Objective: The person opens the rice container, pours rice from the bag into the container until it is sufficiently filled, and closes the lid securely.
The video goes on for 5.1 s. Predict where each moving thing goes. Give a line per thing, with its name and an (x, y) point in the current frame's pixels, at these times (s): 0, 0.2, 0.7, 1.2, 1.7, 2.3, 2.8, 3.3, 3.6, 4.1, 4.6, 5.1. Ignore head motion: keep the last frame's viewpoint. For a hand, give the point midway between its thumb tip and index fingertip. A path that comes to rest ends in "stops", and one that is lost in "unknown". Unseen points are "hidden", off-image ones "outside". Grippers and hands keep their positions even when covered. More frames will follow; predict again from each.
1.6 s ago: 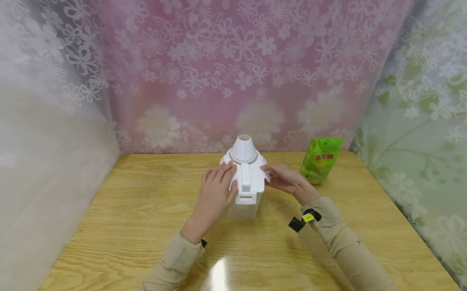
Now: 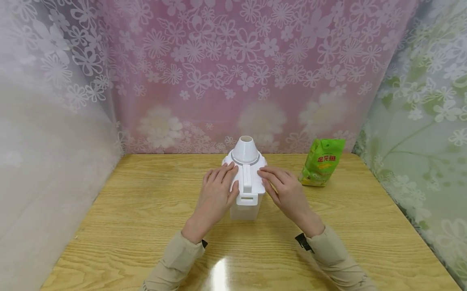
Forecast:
white plastic lid with cone-shaped cup: (246, 167) (246, 167) (246, 167) (247, 167) (247, 168) (244, 162) (213, 155) (193, 163) (189, 172) (189, 177) (189, 181) (186, 181)
left hand: (242, 175) (243, 175) (246, 166) (252, 176) (251, 178) (242, 172) (211, 168) (194, 174) (190, 179) (188, 185) (189, 191) (190, 188)

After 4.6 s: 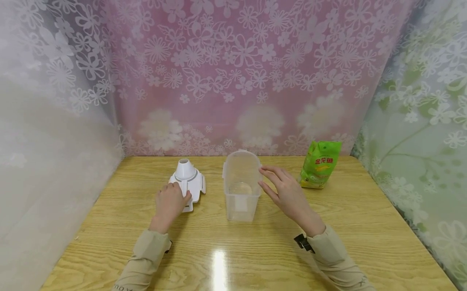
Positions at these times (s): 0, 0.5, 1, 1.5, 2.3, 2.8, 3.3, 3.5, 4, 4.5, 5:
left hand: (188, 193) (189, 190) (205, 173) (231, 172) stops

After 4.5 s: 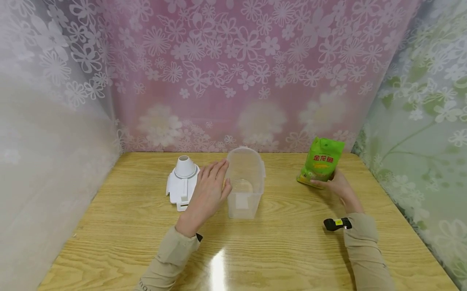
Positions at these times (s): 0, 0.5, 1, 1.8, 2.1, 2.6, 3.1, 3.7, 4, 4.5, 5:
green rice bag: (321, 162) (321, 161) (320, 161) (311, 151) (304, 152) (290, 157) (285, 160) (278, 169) (277, 169) (278, 170) (281, 169)
right hand: (319, 172) (318, 173) (317, 171) (307, 162) (303, 164) (296, 169) (298, 167) (293, 166) (294, 164) (295, 159) (293, 154)

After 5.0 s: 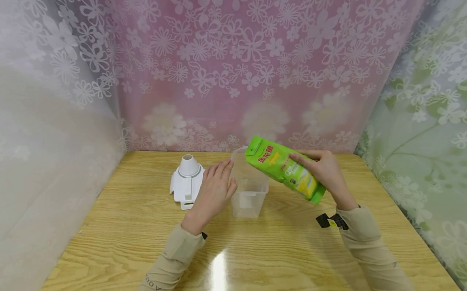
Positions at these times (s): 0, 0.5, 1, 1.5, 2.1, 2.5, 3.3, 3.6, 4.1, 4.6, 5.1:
right hand: (297, 154) (293, 149) (293, 149) (293, 149) (291, 149) (290, 149) (286, 149) (286, 149) (285, 150) (282, 151) (281, 152)

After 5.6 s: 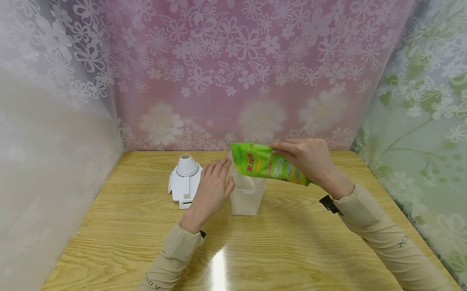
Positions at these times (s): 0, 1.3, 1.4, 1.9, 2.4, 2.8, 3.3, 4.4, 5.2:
right hand: (276, 151) (280, 145) (281, 145) (281, 143) (281, 142) (280, 140) (279, 138) (276, 141) (295, 141)

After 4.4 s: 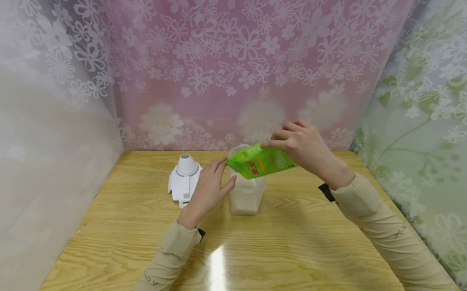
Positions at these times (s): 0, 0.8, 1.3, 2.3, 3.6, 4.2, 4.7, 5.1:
green rice bag: (264, 160) (276, 154) (286, 146) (298, 181) (308, 181) stops
right hand: (276, 140) (295, 141) (308, 144) (316, 176) (278, 166) (266, 172) stops

